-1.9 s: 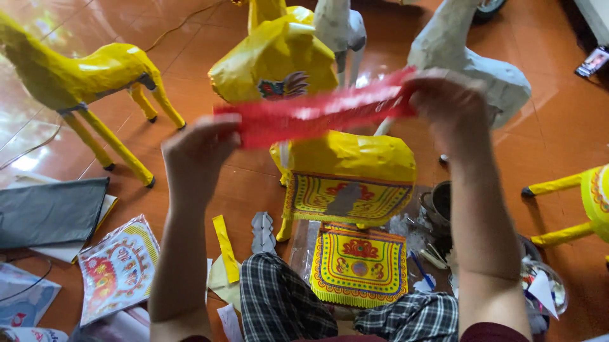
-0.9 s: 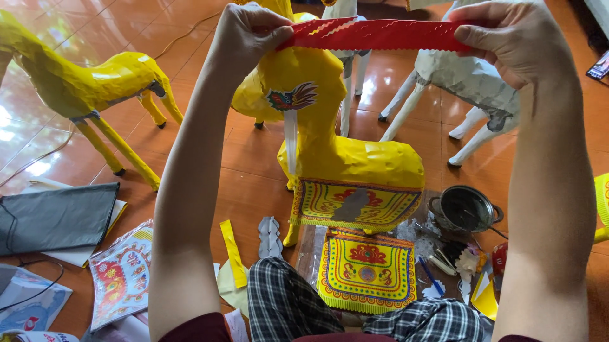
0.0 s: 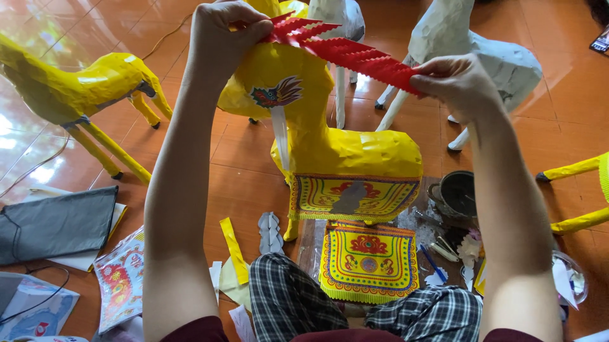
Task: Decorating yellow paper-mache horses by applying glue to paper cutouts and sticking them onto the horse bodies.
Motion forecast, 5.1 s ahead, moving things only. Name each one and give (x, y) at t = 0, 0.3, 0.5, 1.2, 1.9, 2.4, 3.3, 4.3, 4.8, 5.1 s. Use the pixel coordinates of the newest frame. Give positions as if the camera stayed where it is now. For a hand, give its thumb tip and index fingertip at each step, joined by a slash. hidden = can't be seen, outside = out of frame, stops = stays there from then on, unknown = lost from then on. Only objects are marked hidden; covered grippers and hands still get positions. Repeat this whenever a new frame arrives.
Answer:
red serrated paper mane strip: (341, 52) (339, 53) (334, 50) (334, 59) (335, 53) (340, 54) (345, 51) (304, 79) stops
left hand: (270, 26)/(269, 21) (265, 23)/(267, 19) (267, 23)/(265, 18) (265, 27)/(264, 22) (263, 26)/(261, 22) (261, 33)/(262, 23) (260, 31)/(262, 15) (237, 20)/(239, 5) unknown
right hand: (414, 83)/(413, 70) (399, 95)/(396, 86) (379, 109)/(378, 103) (349, 127)/(350, 118) (324, 128)/(326, 120) (323, 127)/(323, 121) (323, 111)/(342, 85) (351, 160)/(355, 145) (361, 247)/(355, 244) (364, 295)/(362, 287)

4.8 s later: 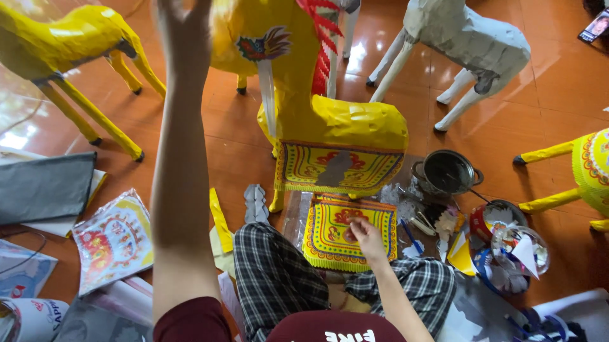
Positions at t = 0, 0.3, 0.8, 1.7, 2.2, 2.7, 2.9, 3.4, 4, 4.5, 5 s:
yellow paper-mache horse: (306, 119) (306, 119) (306, 111) (336, 111) (354, 115) (367, 100) (346, 107) (328, 126) (314, 143) (309, 144) (306, 138)
thin dark glue brush: hidden hidden hidden hidden hidden hidden hidden hidden (435, 179) (435, 179) (438, 195)
right hand: (353, 225)/(347, 221) (352, 270)/(351, 263) (327, 184)/(325, 166) (294, 195)/(287, 185) (292, 147)/(302, 141) (310, 157)/(315, 154) (316, 184)/(313, 174) (373, 191)/(364, 177) (351, 158)/(353, 154) (347, 151)/(354, 145) (424, 196)/(425, 189)

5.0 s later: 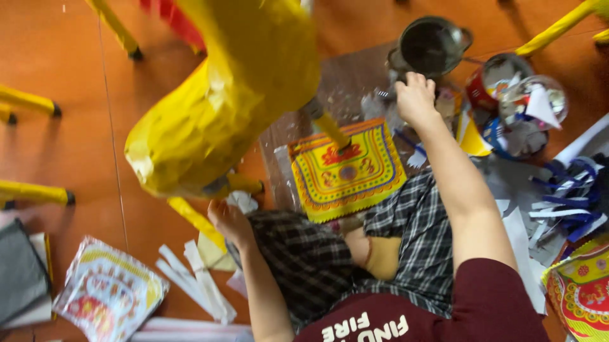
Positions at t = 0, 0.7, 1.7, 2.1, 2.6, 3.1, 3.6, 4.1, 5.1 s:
red serrated paper mane strip: (176, 21) (176, 21) (176, 21) outside outside outside outside (161, 37) (143, 29)
yellow paper-mache horse: (238, 95) (252, 88) (270, 180) stops
thin dark glue brush: (419, 99) (423, 106) (288, 226) (285, 226) (285, 230) (280, 222) (257, 229) (312, 236) (356, 184)
left hand: (231, 204)/(216, 196) (230, 211)/(217, 203) (221, 158)/(201, 137) (240, 133)/(219, 100) (234, 133)/(214, 97) (231, 86)/(213, 74) (219, 101)/(207, 91) (227, 105)/(224, 92) (233, 137)/(231, 116)
right hand: (399, 96)/(397, 87) (423, 109)/(424, 106) (317, 200)/(318, 191) (306, 196)/(311, 187) (308, 191)/(310, 187) (315, 193)/(312, 185) (309, 183)/(299, 179) (354, 217)/(343, 208) (368, 182)/(363, 170)

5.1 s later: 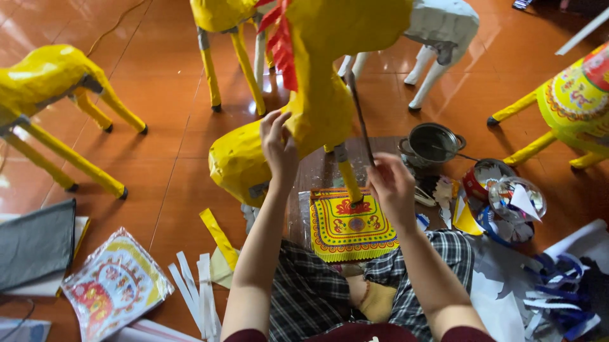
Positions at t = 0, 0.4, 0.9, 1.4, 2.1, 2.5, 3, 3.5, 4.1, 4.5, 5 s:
yellow paper-mache horse: (304, 123) (307, 118) (305, 115) (292, 116) (292, 116) (292, 116) (292, 116) (302, 124) (296, 119) (298, 120) (294, 128)
thin dark glue brush: (362, 119) (352, 83) (357, 67) (409, 75) (442, 149) (418, 164) (392, 175) (272, 199) (318, 170) (273, 180) (335, 161)
left hand: (287, 130)/(292, 112) (288, 145)/(295, 124) (289, 147)/(295, 125) (279, 156)/(283, 138) (257, 227)/(254, 223) (249, 229)/(247, 224) (242, 210)/(231, 206) (270, 209)/(261, 208) stops
right hand: (370, 168)/(368, 159) (362, 135)/(363, 131) (377, 123)/(369, 116) (420, 120)/(419, 108) (439, 160)/(442, 161) (423, 175)/(425, 171) (398, 189)/(390, 187) (285, 213)/(287, 209) (325, 190)/(320, 194) (299, 197)/(297, 202) (339, 172)/(341, 172)

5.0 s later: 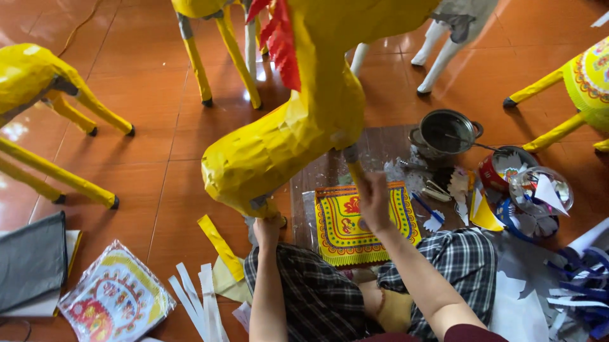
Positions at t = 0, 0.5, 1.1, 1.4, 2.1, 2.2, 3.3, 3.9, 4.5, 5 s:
yellow paper-mache horse: (304, 128) (301, 127) (283, 137) (261, 152) stops
thin dark glue brush: (354, 166) (394, 156) (435, 145) (452, 150) (406, 222) (387, 226) (380, 208) hidden hidden (468, 161)
yellow patterned paper saddle sheet: (362, 225) (362, 225) (362, 225) (362, 225) (362, 225) (362, 225) (353, 218) (357, 216) (348, 222) (353, 218)
left hand: (279, 216)/(271, 216) (279, 217)/(272, 217) (278, 223)/(268, 223) (276, 238)/(273, 242) (346, 254)/(342, 229) (344, 254)/(339, 228) (326, 247)/(337, 224) (346, 255)/(337, 228) (332, 254)/(335, 230) (326, 251)/(337, 228)
right hand: (359, 179)/(361, 178) (367, 171)/(361, 171) (450, 156)/(454, 152) (458, 160)/(460, 161) (419, 215)/(414, 211) (402, 226)/(395, 222) (389, 225)/(377, 211) (391, 225)/(381, 220) (470, 146)/(462, 130) (391, 189)/(380, 180)

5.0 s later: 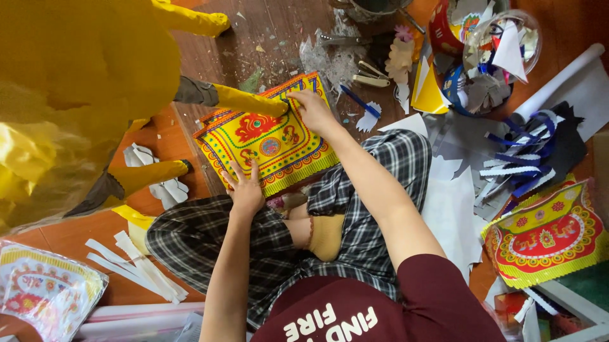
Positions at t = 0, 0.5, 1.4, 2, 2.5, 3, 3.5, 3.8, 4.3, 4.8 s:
yellow paper-mache horse: (76, 100) (76, 100) (76, 100) (105, 53) (142, 53) (125, 78) (21, 105) stops
yellow patterned paper saddle sheet: (269, 144) (267, 143) (275, 145) (244, 154) (249, 161) (251, 166) (258, 159) stops
left hand: (245, 192)/(253, 160) (245, 191)/(251, 159) (253, 183)/(252, 162) (108, 177)/(110, 177) (103, 148)/(100, 147) (124, 169)/(116, 168) (130, 227)/(130, 226) (154, 172)/(150, 171) (143, 175)/(138, 183) (149, 172)/(147, 189)
right hand: (302, 105)/(287, 92) (301, 103)/(290, 97) (306, 110)/(300, 100) (245, 123)/(243, 97) (254, 128)/(252, 113) (256, 144)/(258, 117) (279, 194)/(280, 184) (285, 187)/(288, 181) (283, 181)/(287, 178) (282, 181)/(287, 179)

